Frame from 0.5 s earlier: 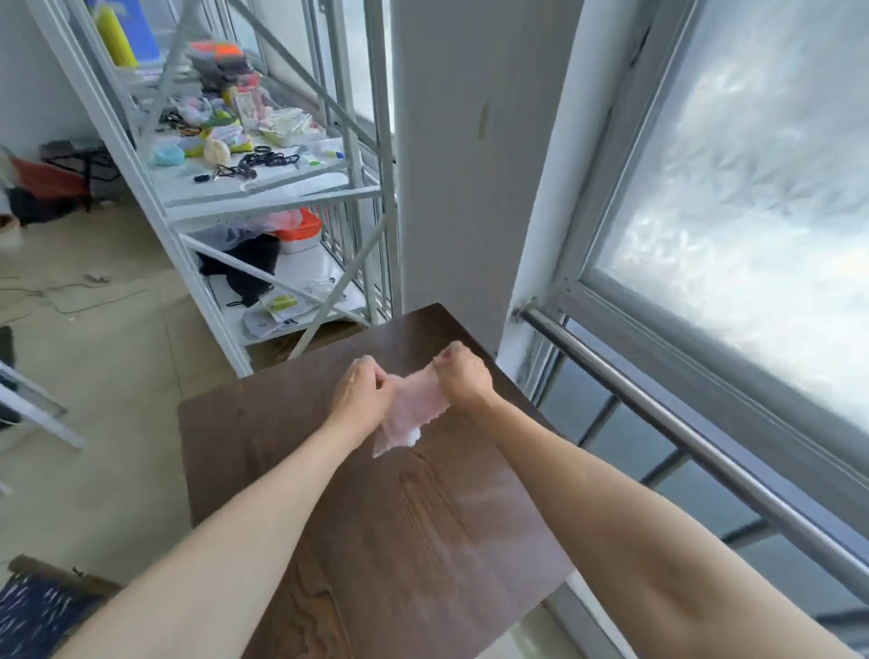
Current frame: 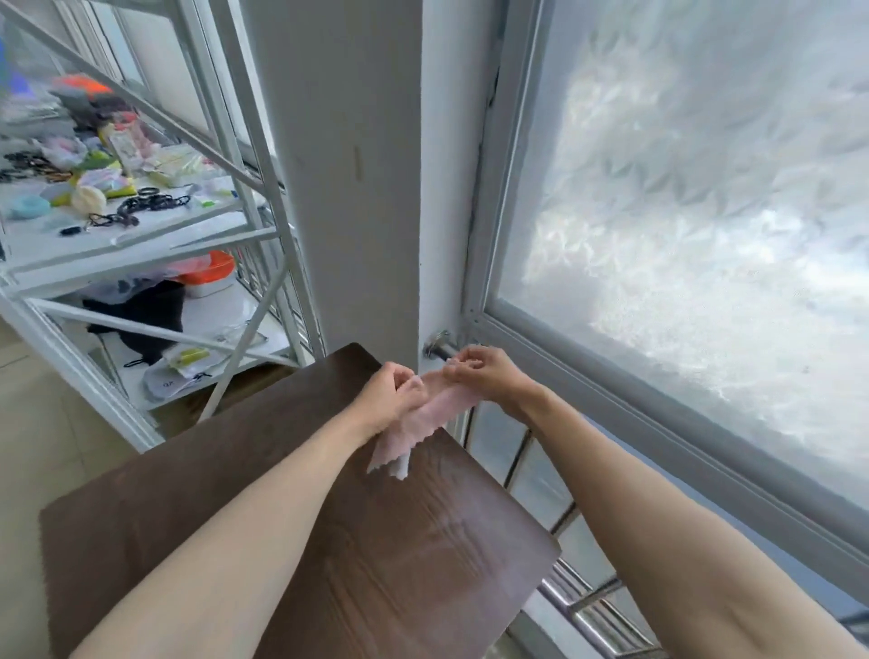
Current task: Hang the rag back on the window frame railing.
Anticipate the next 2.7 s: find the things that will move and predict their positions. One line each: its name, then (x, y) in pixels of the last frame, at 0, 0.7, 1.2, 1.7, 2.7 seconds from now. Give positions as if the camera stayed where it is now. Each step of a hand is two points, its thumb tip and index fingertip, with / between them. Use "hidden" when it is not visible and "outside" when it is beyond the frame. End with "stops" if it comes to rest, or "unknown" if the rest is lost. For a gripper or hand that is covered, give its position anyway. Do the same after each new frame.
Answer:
pink rag: (424, 416) (485, 363) (483, 384) (485, 377) (489, 385)
left hand: (427, 393)/(416, 377) (467, 349)/(473, 348) (469, 369)/(478, 360) (477, 360)/(480, 358) (465, 386)/(485, 361)
right hand: (443, 368)/(452, 372) (521, 322)/(515, 328) (521, 387)/(520, 393) (505, 344)/(496, 348) (511, 393)/(506, 398)

